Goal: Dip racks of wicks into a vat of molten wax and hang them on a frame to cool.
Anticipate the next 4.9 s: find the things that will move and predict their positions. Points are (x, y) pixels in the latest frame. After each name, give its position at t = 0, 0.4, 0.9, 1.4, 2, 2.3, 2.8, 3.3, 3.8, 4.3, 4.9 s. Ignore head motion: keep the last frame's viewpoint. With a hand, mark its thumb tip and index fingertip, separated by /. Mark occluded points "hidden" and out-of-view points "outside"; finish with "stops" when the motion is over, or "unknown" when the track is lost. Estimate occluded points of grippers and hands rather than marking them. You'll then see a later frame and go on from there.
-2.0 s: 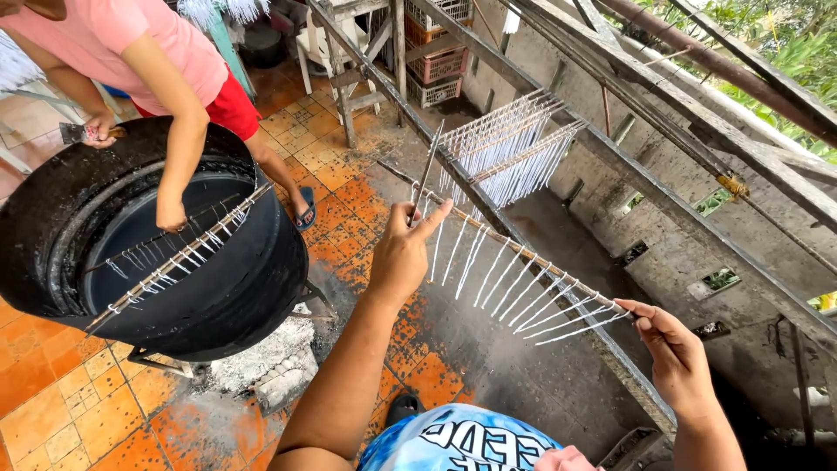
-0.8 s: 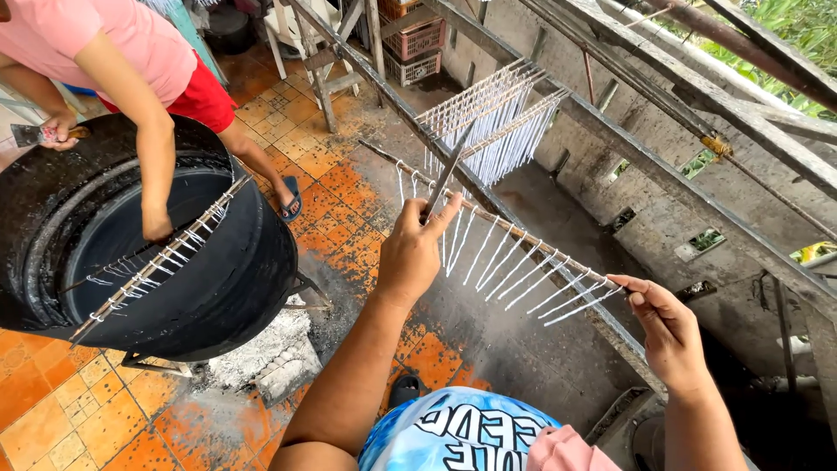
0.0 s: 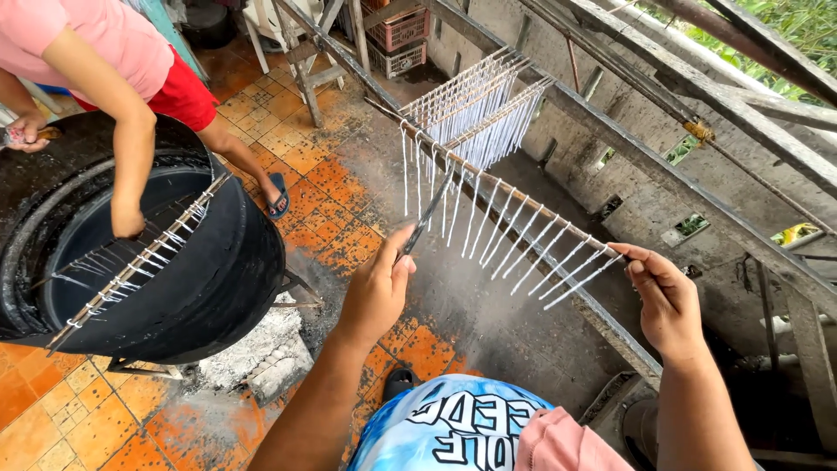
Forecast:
steel knife: (429, 212) (469, 196) (452, 180) (476, 176) (441, 112) (183, 23) outside outside (494, 31) (458, 120) (437, 137)
stick with white wicks: (494, 182) (505, 171) (499, 173) (473, 169) (371, 136) (382, 111) (447, 93) (553, 64) (583, 94) (532, 143) (507, 135)
left hand: (403, 259)/(411, 225) (443, 249)/(460, 207) (442, 216)/(465, 176) (481, 207)/(523, 177) (419, 179)/(442, 144) (239, 106)/(234, 69) (307, 48)/(311, 22) (424, 20)/(429, 15) (490, 78)/(492, 76) (462, 155)/(466, 149) (449, 163)/(450, 157)
right hand: (632, 261)/(614, 249) (638, 246)/(620, 233) (644, 245)/(626, 233) (623, 223)/(602, 211) (509, 175)/(491, 170) (517, 147)/(502, 139) (581, 134)/(566, 130) (680, 91)/(671, 90) (689, 95)/(686, 92) (604, 115)/(608, 118) (562, 101)/(566, 102)

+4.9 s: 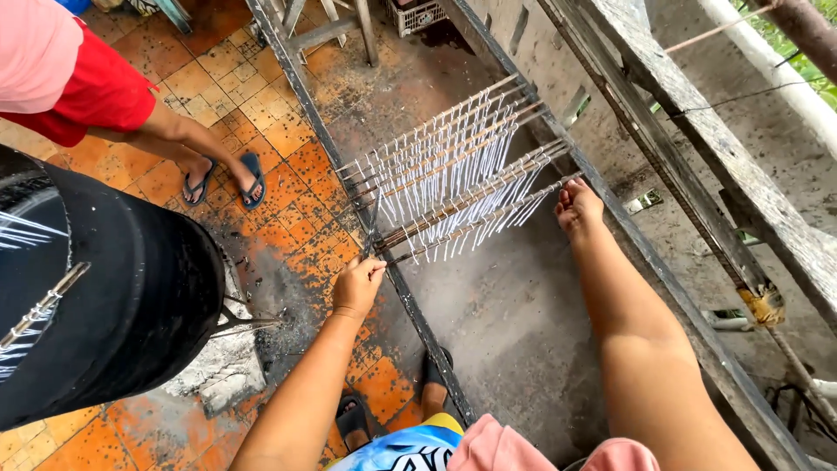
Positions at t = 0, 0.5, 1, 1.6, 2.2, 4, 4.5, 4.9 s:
steel knife: (371, 232) (366, 218) (340, 223) (326, 306) outside outside outside outside
stick with white wicks: (481, 220) (475, 205) (478, 199) (457, 218) stops
left hand: (383, 271)/(385, 263) (380, 260)/(380, 255) (378, 250)/(375, 247) (363, 350)/(369, 326) outside outside outside outside
right hand: (570, 179)/(577, 178) (555, 164)/(563, 158) (554, 167)/(568, 167) (362, 347)/(372, 342) outside outside outside outside

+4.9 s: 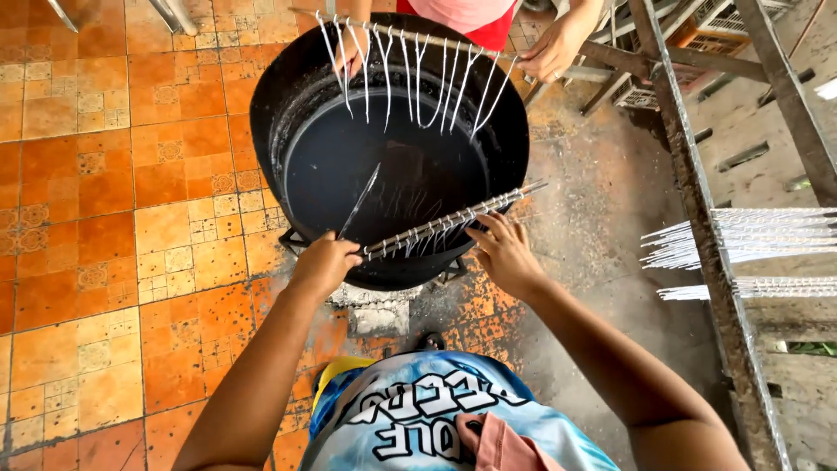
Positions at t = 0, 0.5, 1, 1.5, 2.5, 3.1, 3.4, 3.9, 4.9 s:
steel knife: (358, 203) (360, 204) (371, 207) (387, 210) (378, 208) (303, 213) (310, 227) (305, 225) (296, 213)
stick with white wicks: (451, 220) (451, 220) (449, 225) (453, 219) (455, 225) (443, 233) (444, 232) (444, 228) (436, 234)
stick with white wicks: (452, 222) (452, 222) (452, 222) (452, 222) (452, 228) (439, 232) (440, 230) (442, 227) (434, 231)
left hand: (355, 262)/(356, 251) (355, 260)/(356, 243) (357, 259)/(356, 255) (361, 254)/(361, 243) (359, 255)/(354, 251) (348, 269)/(328, 247) (346, 263)/(340, 254) (344, 258)/(344, 253) (330, 249)/(332, 246)
right hand: (471, 252)/(465, 230) (436, 222)/(438, 198) (438, 226)/(445, 198) (439, 226)/(450, 196) (536, 187)/(542, 203) (532, 184)/(528, 192) (527, 184)/(526, 190) (536, 165)/(529, 183) (530, 180)/(530, 199)

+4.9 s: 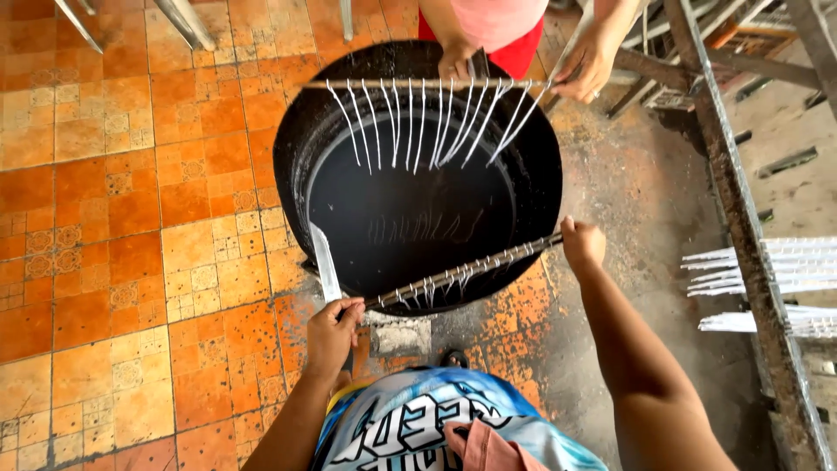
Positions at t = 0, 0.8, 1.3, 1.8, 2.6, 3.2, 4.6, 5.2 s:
steel knife: (324, 268) (343, 239) (312, 192) (277, 179) (282, 238) (272, 240) (306, 203) (399, 179)
stick with white wicks: (464, 271) (472, 261) (462, 230) (443, 221) (429, 285) (432, 284) (414, 293) (414, 293)
stick with white wicks: (464, 273) (471, 263) (461, 233) (442, 224) (427, 288) (430, 288) (420, 297) (420, 297)
left hand: (360, 305)/(361, 300) (370, 281)/(373, 279) (346, 241)/(348, 238) (316, 228)/(318, 223) (308, 287)/(309, 280) (317, 284)/(313, 279) (323, 260)/(324, 228) (349, 196)/(361, 180)
right hand: (565, 217)/(564, 235) (575, 220)/(573, 239) (583, 201)/(579, 219) (578, 191)/(571, 214) (548, 261)/(542, 284) (546, 260)/(541, 276) (371, 387)/(351, 376) (361, 350)/(349, 324)

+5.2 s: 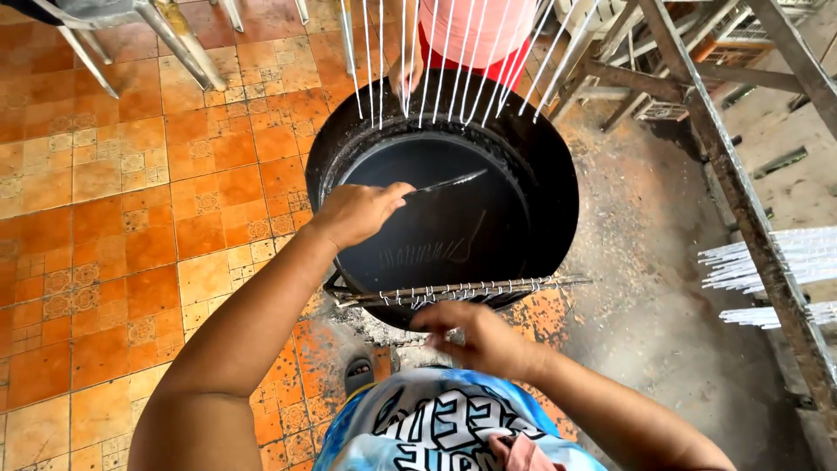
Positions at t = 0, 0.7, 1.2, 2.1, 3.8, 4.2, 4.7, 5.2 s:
steel knife: (445, 184) (467, 227) (424, 232) (437, 231) hidden outside (346, 3) outside
stick with white wicks: (464, 288) (464, 288) (487, 284) (498, 247) outside (452, 33) (464, 112) (368, 79)
left hand: (400, 203)/(408, 188) (438, 254)/(434, 242) (407, 288)/(408, 282) (420, 277)/(416, 273) outside (330, 56)/(333, 55) (303, 100)/(310, 89) (187, 154)/(174, 18)
right hand: (432, 340)/(418, 317) (486, 239)/(477, 239) (465, 312)/(463, 288) (461, 316)/(463, 290) (468, 310)/(469, 282) (590, 166)/(604, 135) (601, 121)/(584, 92) (568, 100)/(541, 86)

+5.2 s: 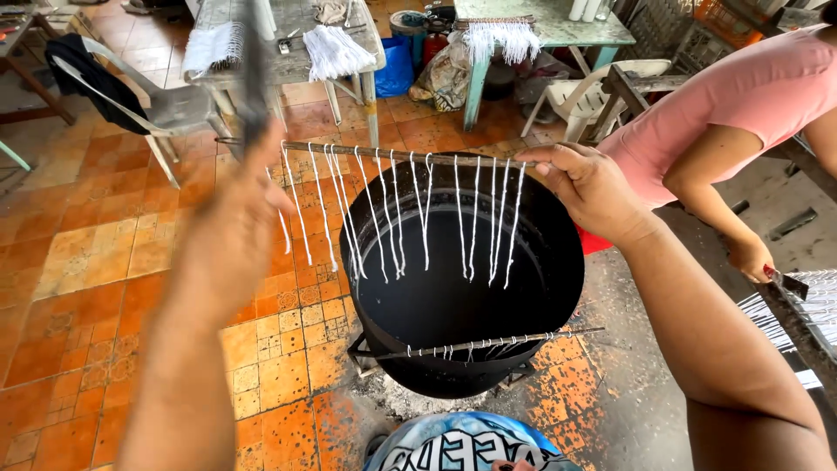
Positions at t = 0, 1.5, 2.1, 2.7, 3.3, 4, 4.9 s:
steel knife: (254, 79) (412, 212) (390, 189) (400, 204) (391, 286) (412, 180) (343, 176)
stick with white wicks: (392, 154) (379, 143) (373, 137) (367, 126) (387, 112) (409, 146) (405, 146)
left hand: (268, 209)/(273, 126) (390, 280)/(393, 230) (374, 256)/(375, 208) (375, 265)/(381, 223) (369, 318)/(379, 288) (380, 250)/(390, 197) (332, 244)/(329, 194)
right hand: (539, 166)/(520, 158) (513, 162)/(505, 133) (519, 162)/(516, 139) (526, 155)/(516, 128) (544, 145)/(541, 122) (548, 175)/(548, 147) (545, 173)/(547, 149)

